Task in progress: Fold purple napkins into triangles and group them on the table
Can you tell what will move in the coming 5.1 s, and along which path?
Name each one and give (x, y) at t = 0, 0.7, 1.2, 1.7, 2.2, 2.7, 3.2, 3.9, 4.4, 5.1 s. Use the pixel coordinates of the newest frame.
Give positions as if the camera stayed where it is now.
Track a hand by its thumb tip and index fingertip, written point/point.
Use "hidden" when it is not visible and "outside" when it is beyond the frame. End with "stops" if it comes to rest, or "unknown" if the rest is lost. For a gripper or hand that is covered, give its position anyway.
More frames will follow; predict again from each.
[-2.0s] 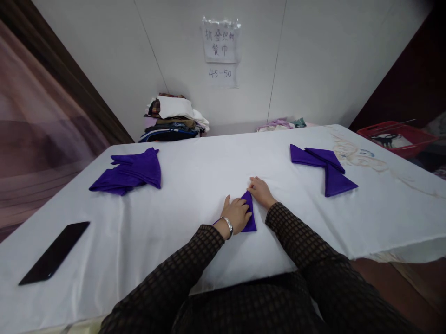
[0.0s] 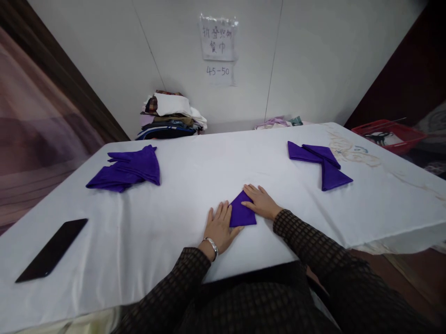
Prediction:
purple napkin folded into a triangle: (240, 212) (240, 212) (240, 202) (230, 193) (235, 196) (239, 196) (233, 197) stops
left hand: (241, 226)/(232, 206) (223, 233)/(230, 215) (225, 212)/(234, 202) (223, 201)/(225, 198) (223, 200)/(222, 192) (241, 207)/(238, 193) (236, 206)/(238, 193) (242, 206)/(239, 192) (238, 207)/(239, 190) (210, 217)/(209, 209)
right hand: (242, 204)/(241, 189) (242, 203)/(241, 189) (245, 198)/(241, 189) (248, 196)/(249, 200) (254, 199)/(256, 198) (250, 202)/(248, 196) (229, 222)/(230, 198) (253, 214)/(253, 194) (229, 208)/(229, 188) (231, 212)/(231, 192)

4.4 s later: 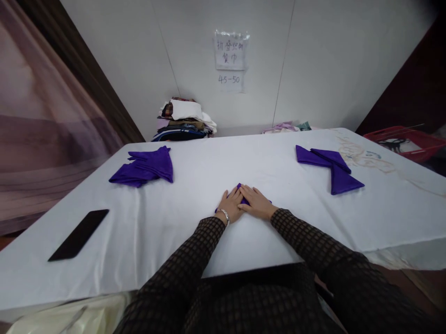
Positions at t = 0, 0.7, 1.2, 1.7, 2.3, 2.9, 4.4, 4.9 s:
left hand: (245, 206)/(247, 190) (219, 214)/(218, 206) (216, 212)/(219, 210) (214, 212)/(217, 214) (239, 224)/(236, 204) (251, 204)/(246, 188) (247, 202)/(241, 188) (247, 203)/(241, 189)

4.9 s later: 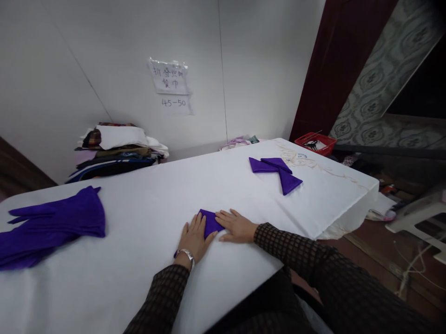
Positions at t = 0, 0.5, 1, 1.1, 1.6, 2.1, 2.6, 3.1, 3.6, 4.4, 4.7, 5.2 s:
right hand: (219, 242)/(214, 219) (234, 239)/(228, 218) (241, 229)/(237, 212) (242, 221)/(239, 207) (207, 213)/(207, 208) (193, 232)/(190, 215) (203, 233)/(201, 214) (228, 231)/(223, 213) (195, 241)/(193, 218) (198, 241)/(196, 221) unknown

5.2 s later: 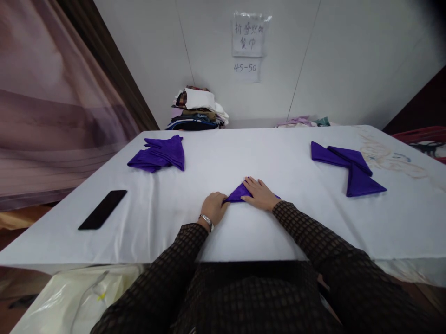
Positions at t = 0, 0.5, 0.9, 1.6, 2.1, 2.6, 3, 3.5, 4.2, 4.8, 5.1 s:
left hand: (227, 202)/(228, 200) (219, 203)/(222, 203) (253, 199)/(251, 182) (256, 198)/(250, 185) (260, 201)/(255, 182) stops
right hand: (241, 197)/(242, 182) (241, 197)/(242, 182) (243, 198)/(241, 182) (247, 190)/(246, 173) (248, 184)/(249, 170) (247, 187)/(248, 171) (255, 203)/(254, 183) (273, 211)/(270, 191) (255, 211)/(254, 190) (277, 219)/(273, 200) (265, 210)/(264, 189)

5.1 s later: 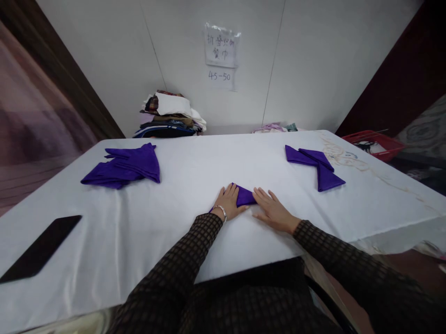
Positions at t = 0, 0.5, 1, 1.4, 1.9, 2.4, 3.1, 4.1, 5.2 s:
left hand: (249, 206)/(239, 188) (241, 207)/(240, 188) (243, 207)/(239, 188) (228, 210)/(221, 193) (249, 219)/(240, 198) (226, 228)/(218, 207) (247, 205)/(240, 190) (240, 201)/(238, 192) (240, 203)/(240, 193)
right hand: (252, 215)/(250, 194) (233, 207)/(233, 188) (237, 210)/(236, 191) stops

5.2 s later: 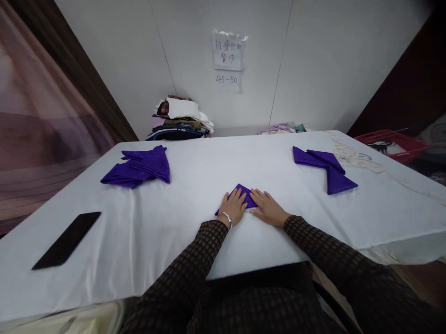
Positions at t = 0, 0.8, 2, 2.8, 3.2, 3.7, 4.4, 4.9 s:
purple napkin folded into a triangle: (243, 197) (249, 188) (291, 171) (316, 156) (307, 154) (307, 161) (318, 164) (310, 165)
left hand: (246, 204)/(246, 194) (242, 192)/(239, 191) (267, 195)/(266, 192) (259, 189)/(256, 191) (271, 179)/(272, 183) (278, 185)/(275, 184) (276, 193)/(273, 194) (273, 194)/(272, 194)
right hand: (250, 211)/(248, 193) (255, 212)/(253, 195) (274, 203)/(265, 193) (299, 186)/(296, 182) (281, 191)/(281, 186) (295, 190)/(290, 183) (318, 174)/(321, 170) (313, 173)/(317, 171)

